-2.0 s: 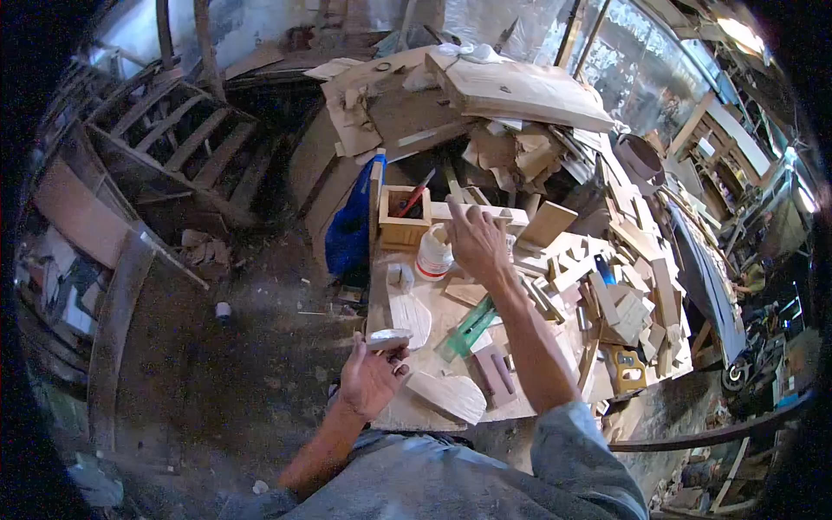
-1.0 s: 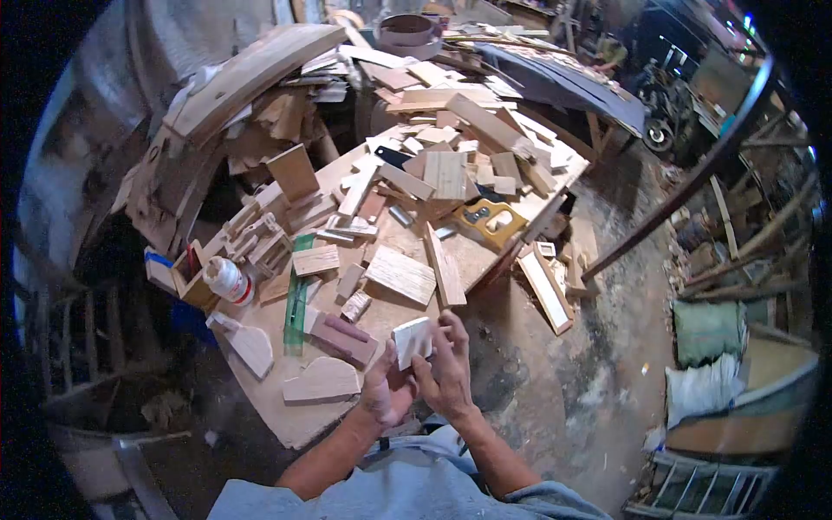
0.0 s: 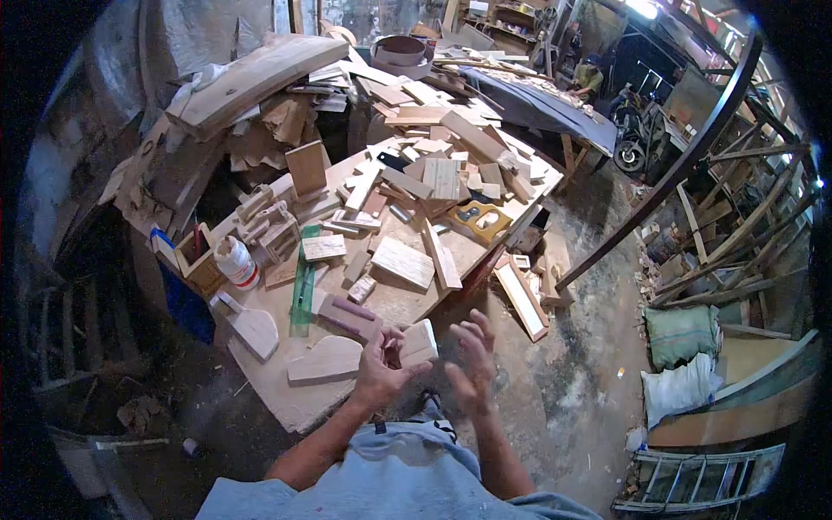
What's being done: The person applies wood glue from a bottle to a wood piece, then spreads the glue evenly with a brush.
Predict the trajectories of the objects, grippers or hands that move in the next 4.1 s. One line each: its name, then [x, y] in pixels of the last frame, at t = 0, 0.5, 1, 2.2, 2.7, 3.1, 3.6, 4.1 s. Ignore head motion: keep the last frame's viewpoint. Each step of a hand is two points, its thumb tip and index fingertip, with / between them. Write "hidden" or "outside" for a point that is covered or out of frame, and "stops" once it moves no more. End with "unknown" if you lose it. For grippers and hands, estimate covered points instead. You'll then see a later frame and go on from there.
small wood block with glued edge: [416, 344] [411, 348] [395, 342] [280, 365] [268, 356] [261, 327] stops
left hand: [428, 364]/[406, 335] [426, 371]/[401, 337] [401, 365]/[380, 336] [299, 396]/[264, 343] [289, 382]/[262, 337] [274, 347]/[249, 311] stops
right hand: [448, 367]/[451, 330] [459, 375]/[428, 348] [412, 377]/[413, 330] [298, 395]/[287, 340] [295, 382]/[283, 317] [336, 367]/[333, 314] [352, 375]/[349, 325] [352, 384]/[346, 333]

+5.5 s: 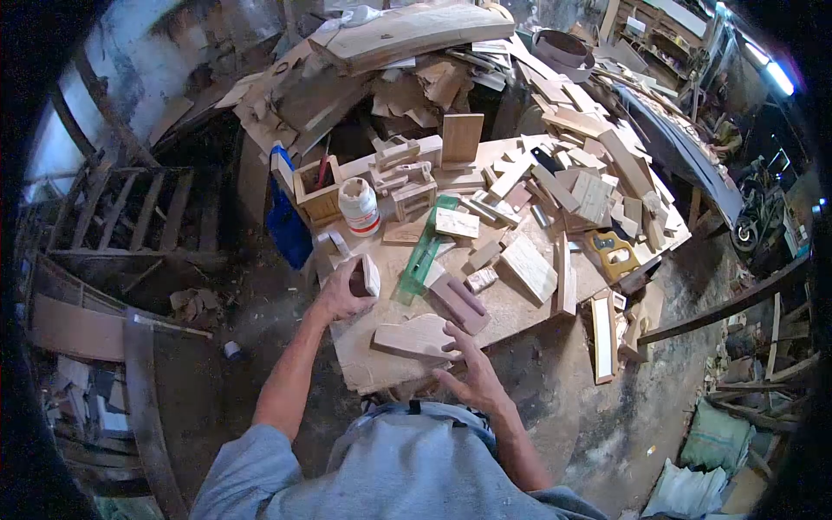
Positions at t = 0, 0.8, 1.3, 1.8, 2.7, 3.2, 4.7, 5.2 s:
left hand: [373, 303]/[361, 258] [370, 298]/[371, 270] [372, 291]/[369, 265] [375, 304]/[359, 256] [385, 355]/[372, 332] [343, 346]/[336, 331] [314, 277]/[313, 249] [312, 277]/[315, 250]
right hand: [437, 375]/[448, 328] [369, 297]/[360, 245] [369, 294]/[363, 256] [373, 305]/[367, 240] [430, 364]/[439, 324] [394, 375]/[409, 330] [362, 308]/[369, 308] [374, 301]/[381, 298]

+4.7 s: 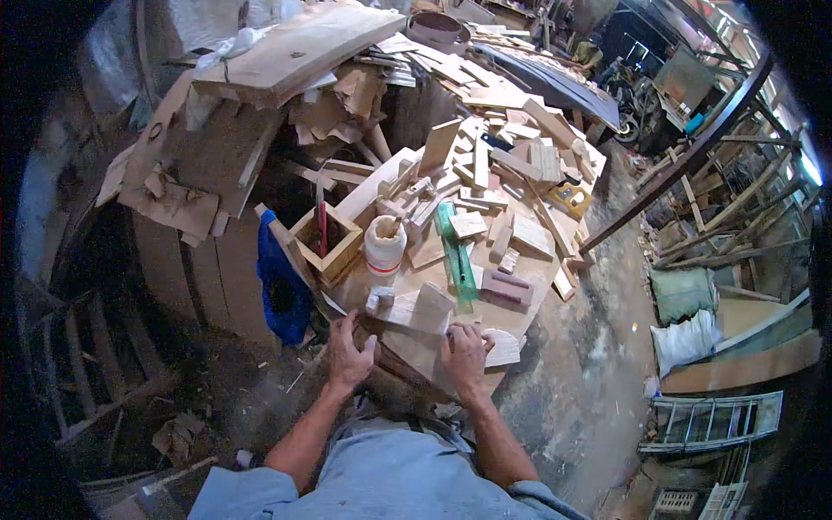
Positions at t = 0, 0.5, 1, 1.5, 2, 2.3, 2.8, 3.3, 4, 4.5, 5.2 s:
left hand: [370, 339]/[352, 312] [367, 339]/[353, 312] [367, 334]/[354, 304] [367, 327]/[360, 284] [374, 323]/[364, 288] [372, 322]/[362, 286] [375, 324]/[366, 289] [374, 322]/[366, 286] [354, 330]/[345, 310] [430, 373]/[429, 356] [490, 370]/[481, 354]
right hand: [445, 337]/[449, 333] [446, 325]/[450, 319] [447, 326]/[454, 316] [421, 334]/[429, 321] [418, 336]/[425, 323] [415, 336]/[422, 323] [415, 337]/[423, 323] [417, 336]/[424, 322] [484, 325]/[490, 323] [489, 316]/[491, 312] [556, 268]/[556, 267]

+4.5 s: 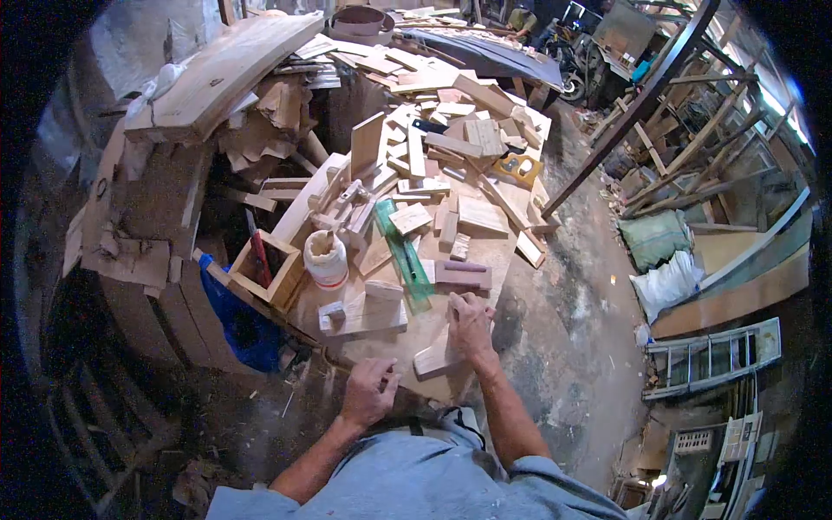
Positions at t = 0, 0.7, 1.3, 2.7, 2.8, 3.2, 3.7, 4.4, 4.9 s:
left hand: [398, 380]/[393, 364] [460, 365]/[446, 351] [454, 313]/[445, 309] [411, 335]/[381, 334] [409, 320]/[367, 315] [407, 302]/[356, 296] [403, 302]/[349, 299] [399, 304]/[350, 301] [410, 306]/[358, 295]
right hand: [449, 310]/[451, 304] [510, 245]/[512, 244] [470, 182]/[464, 176] [465, 277]/[454, 263] [460, 280]/[450, 265] [483, 269]/[471, 255] [504, 256]/[493, 246] [511, 267]/[496, 258] [489, 272]/[476, 260]

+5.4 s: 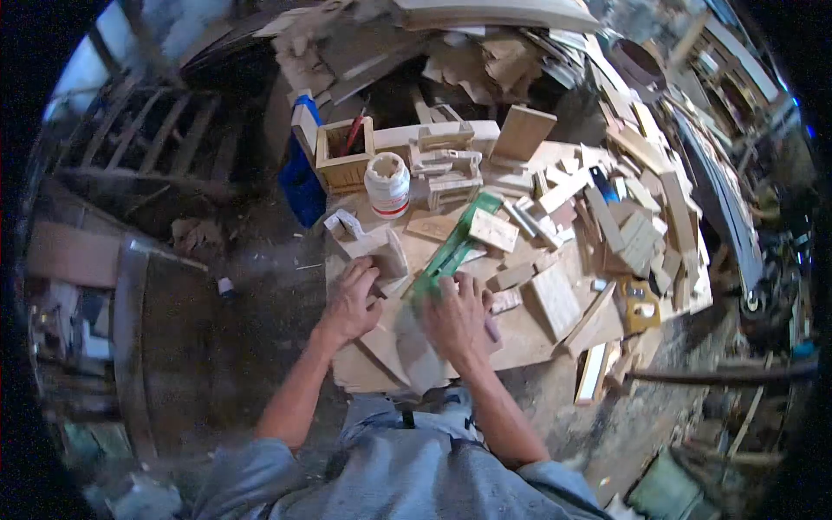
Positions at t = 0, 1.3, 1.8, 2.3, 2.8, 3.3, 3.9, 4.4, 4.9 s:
small square wood block: hidden hidden hidden hidden hidden hidden hidden [450, 280] [446, 328]
green plastic ruler: [454, 247] [454, 247] [454, 247] [454, 247] [454, 247] [454, 247] [473, 249] [483, 249] [483, 249]
maroon sanding block: [489, 331] [489, 331] [489, 331] [489, 331] [489, 331] [489, 331] [489, 331] [517, 317] [516, 322]
small grained wood rectangle: [494, 230] [494, 230] [494, 230] [498, 220] [493, 271] [538, 330] [560, 318] stops
wide rectangular wood board: [555, 302] [555, 302] [555, 302] [568, 299] [625, 284] [588, 274] [587, 283] stops
long narrow wood strip: [591, 320] [591, 320] [601, 295] [603, 279] [603, 279] hidden hidden hidden hidden
left hand: [376, 298]/[375, 271] [376, 373]/[384, 342] [483, 321]/[483, 301] [499, 235]/[489, 214] [491, 289]/[486, 282] [531, 350]/[532, 329] [454, 312]/[450, 295] [454, 302]/[441, 263] [437, 361]/[437, 302]
right hand: [425, 301]/[443, 283] [513, 342]/[526, 321] [598, 338]/[611, 322] [570, 327]/[586, 305] [625, 316]/[623, 298] [581, 303]/[600, 287] [526, 341]/[530, 315] [507, 328]/[521, 306] [470, 336]/[456, 313]

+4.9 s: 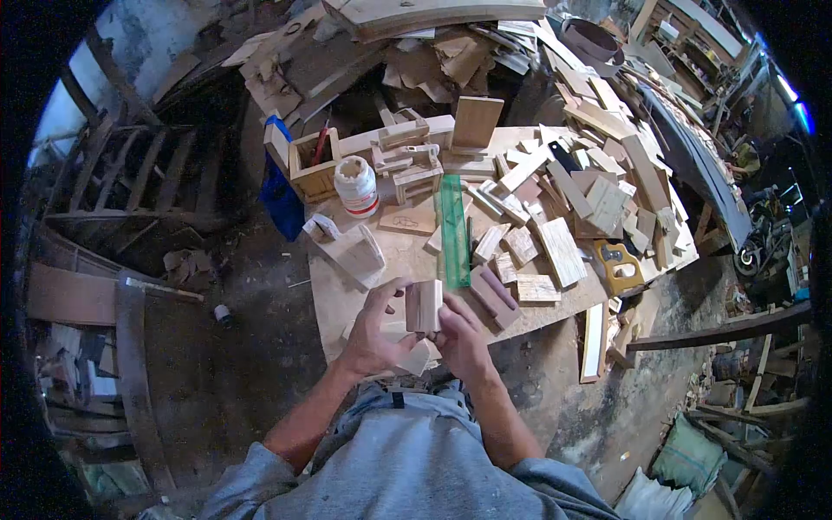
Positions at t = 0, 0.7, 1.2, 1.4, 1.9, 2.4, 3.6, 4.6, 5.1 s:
small square wood block: [422, 305] [410, 320] [408, 324] [413, 305] [393, 288] [386, 280] [376, 275] stops
left hand: [417, 337]/[407, 279] [404, 351]/[389, 293] [389, 324]/[389, 312] [376, 319]/[373, 311] [372, 308]/[370, 286] [363, 306]/[366, 286] [375, 293]/[367, 282] stops
right hand: [443, 308]/[429, 290] [429, 328]/[430, 298] [402, 348]/[420, 306] [401, 317]/[425, 283] [384, 290]/[406, 263] [374, 305]/[395, 263] [399, 268]/[399, 238] [369, 241]/[366, 233] [368, 244]/[366, 234]

